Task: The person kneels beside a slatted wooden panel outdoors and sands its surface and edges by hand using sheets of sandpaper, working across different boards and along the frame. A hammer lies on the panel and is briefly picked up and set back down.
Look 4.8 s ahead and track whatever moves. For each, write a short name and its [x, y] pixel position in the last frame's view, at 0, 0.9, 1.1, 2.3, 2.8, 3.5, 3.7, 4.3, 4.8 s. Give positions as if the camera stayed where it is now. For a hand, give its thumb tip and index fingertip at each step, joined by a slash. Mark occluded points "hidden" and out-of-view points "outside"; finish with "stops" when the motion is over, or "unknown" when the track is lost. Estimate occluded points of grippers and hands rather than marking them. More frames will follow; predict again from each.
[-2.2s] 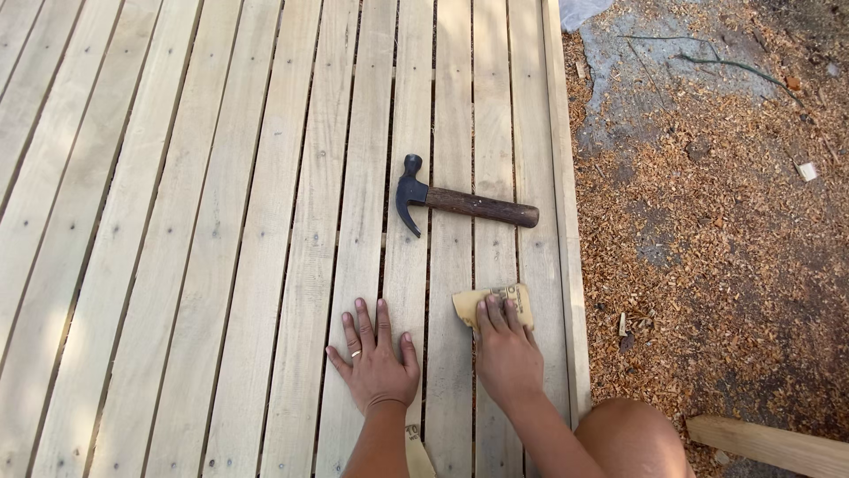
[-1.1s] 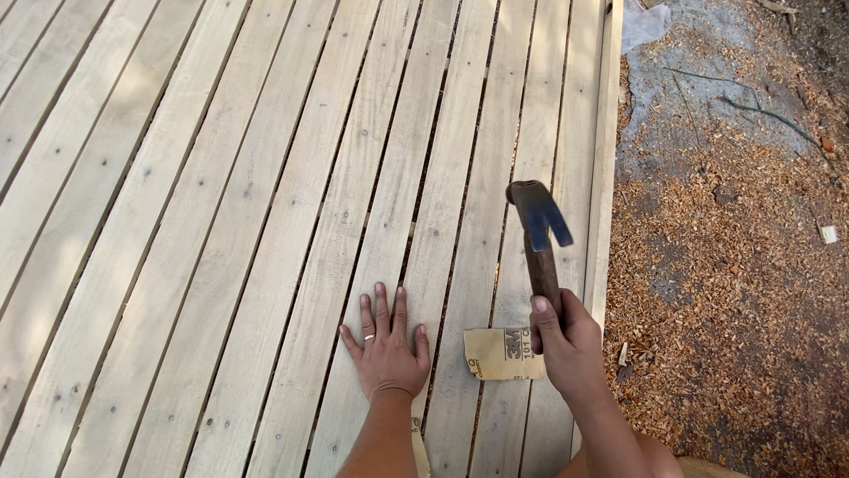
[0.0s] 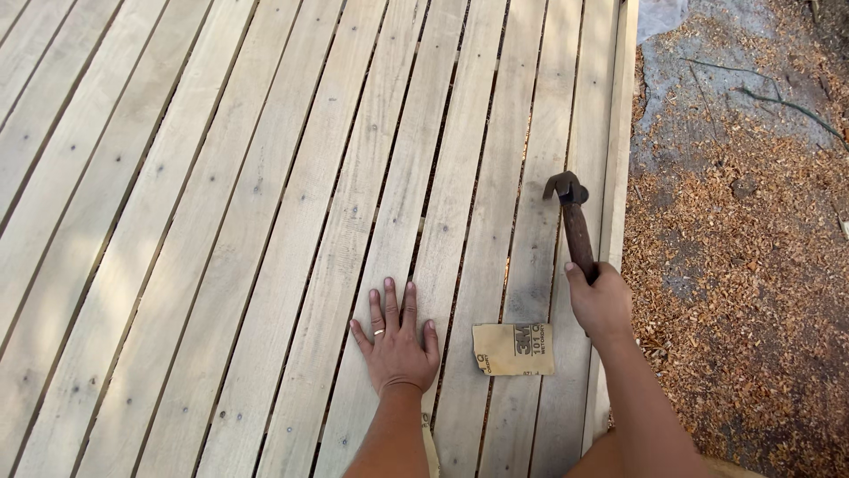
sandpaper sheet with tan printed back and dark grit: [512, 349] [516, 306] [519, 253] [480, 261] [459, 278] [458, 213] [453, 287] [461, 317] [490, 317]
right hand: [569, 268]/[581, 283] [514, 326]/[525, 298] [514, 282]/[521, 254] [481, 284]/[487, 256] [465, 299]/[467, 266] [457, 236]/[462, 209] [462, 315]/[461, 280] [470, 343]/[472, 308] [495, 349]/[502, 317]

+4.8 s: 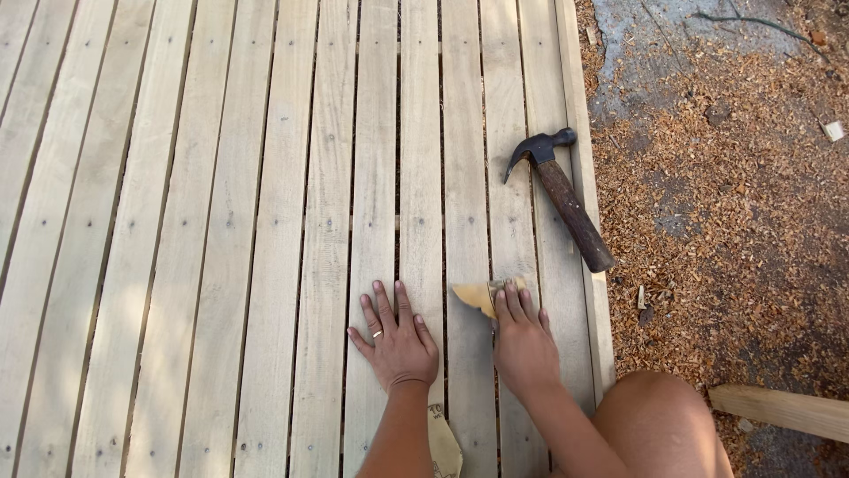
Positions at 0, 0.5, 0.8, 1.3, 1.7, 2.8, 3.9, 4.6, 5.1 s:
sandpaper sheet with tan printed back and dark grit: [488, 296] [488, 271] [485, 256] [476, 313] [414, 325] [384, 194] [356, 355] [362, 309] [362, 306]
left hand: [416, 318]/[397, 283] [411, 315]/[394, 282] [406, 314]/[388, 280] [396, 288]/[376, 256] [414, 301]/[420, 308] [396, 199]/[382, 174] [374, 367]/[366, 334] [366, 313]/[358, 308] [365, 312]/[364, 302]
right hand: [502, 326]/[502, 293] [497, 297]/[502, 267] [496, 290]/[498, 253] [491, 340]/[490, 311] [426, 323]/[428, 342] [454, 300]/[471, 272] [454, 296]/[472, 267] stops

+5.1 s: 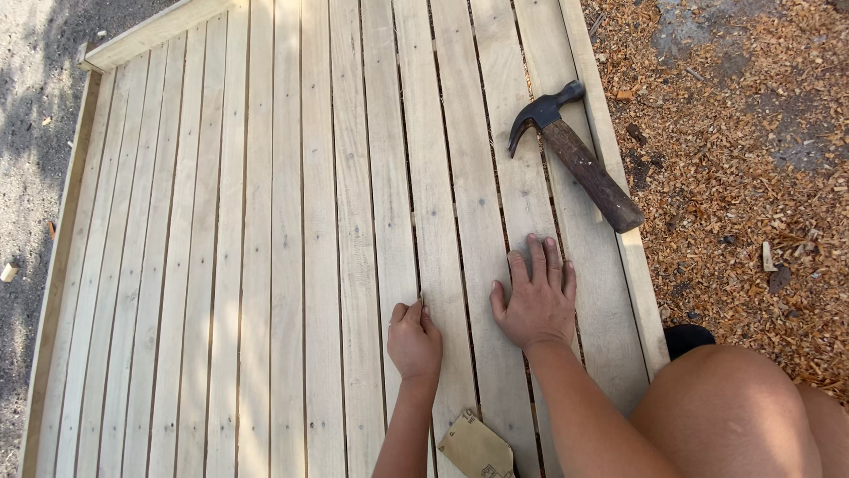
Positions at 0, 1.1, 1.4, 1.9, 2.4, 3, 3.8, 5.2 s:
sandpaper sheet with tan printed back and dark grit: [421, 304] [420, 298] [422, 322] [420, 323] [421, 303] [421, 293] [415, 259] [415, 242]
left hand: [423, 309]/[422, 300] [422, 303]/[421, 294] [425, 322]/[425, 312] [421, 332]/[420, 326] [421, 308]/[420, 298] [423, 310]/[422, 300] [418, 259]/[415, 252] [417, 253]/[421, 242]

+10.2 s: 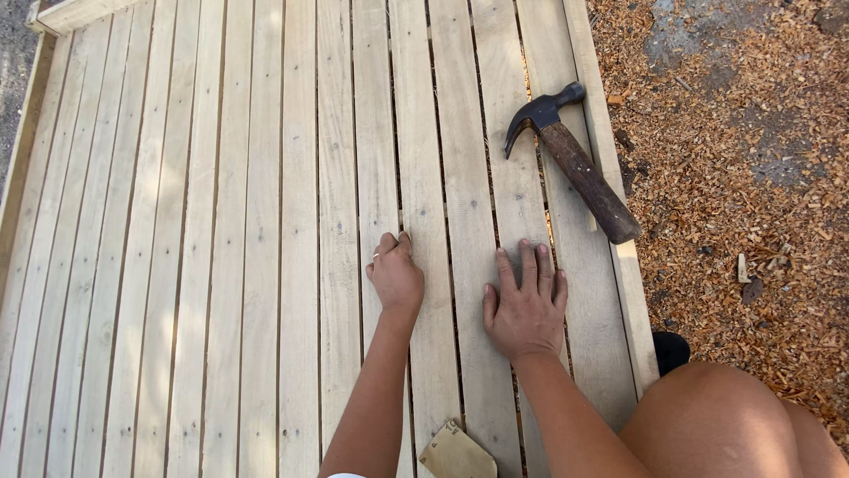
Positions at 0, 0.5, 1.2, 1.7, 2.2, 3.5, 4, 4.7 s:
sandpaper sheet with tan printed back and dark grit: [403, 238] [415, 280] [433, 320] [487, 324] [486, 305] [416, 200] [411, 189] [427, 259]
left hand: [402, 257]/[406, 236] [413, 306]/[416, 283] [433, 337]/[436, 314] [438, 338]/[417, 317] [393, 323]/[364, 304] [406, 331]/[372, 310] [401, 337]/[366, 315] [403, 339]/[369, 318]
right hand: [492, 288]/[503, 250] [496, 280]/[508, 244] [520, 289]/[528, 245] [496, 309]/[491, 293] [470, 342]/[456, 326] [396, 233]/[389, 220] [396, 220]/[390, 209] [416, 292]/[407, 273]

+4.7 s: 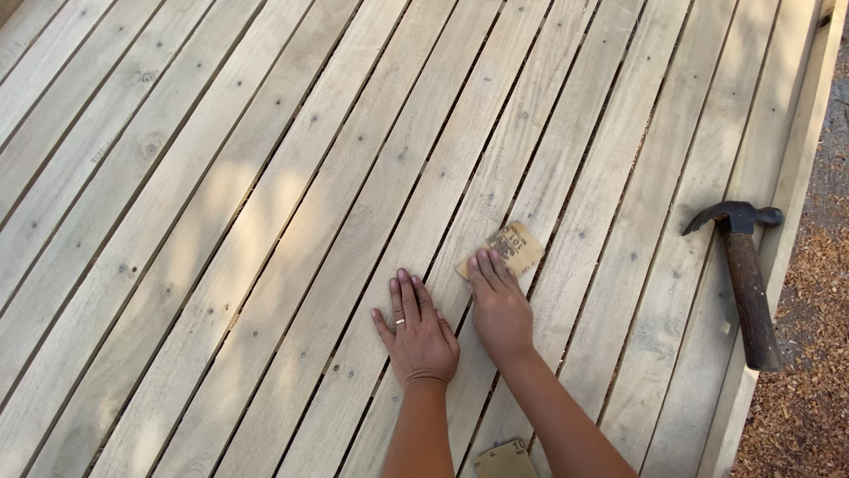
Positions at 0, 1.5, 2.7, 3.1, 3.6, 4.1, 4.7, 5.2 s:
sandpaper sheet with tan printed back and dark grit: [503, 256] [496, 186] [512, 214] [509, 180] [496, 183] [483, 201] [518, 187] [527, 256]
right hand: [475, 279]/[474, 257] [470, 218]/[468, 196] [482, 241]/[483, 218] [482, 205]/[480, 186] [472, 211]/[469, 190] [460, 231]/[455, 208] [492, 214]/[489, 195] [503, 283]/[499, 259]

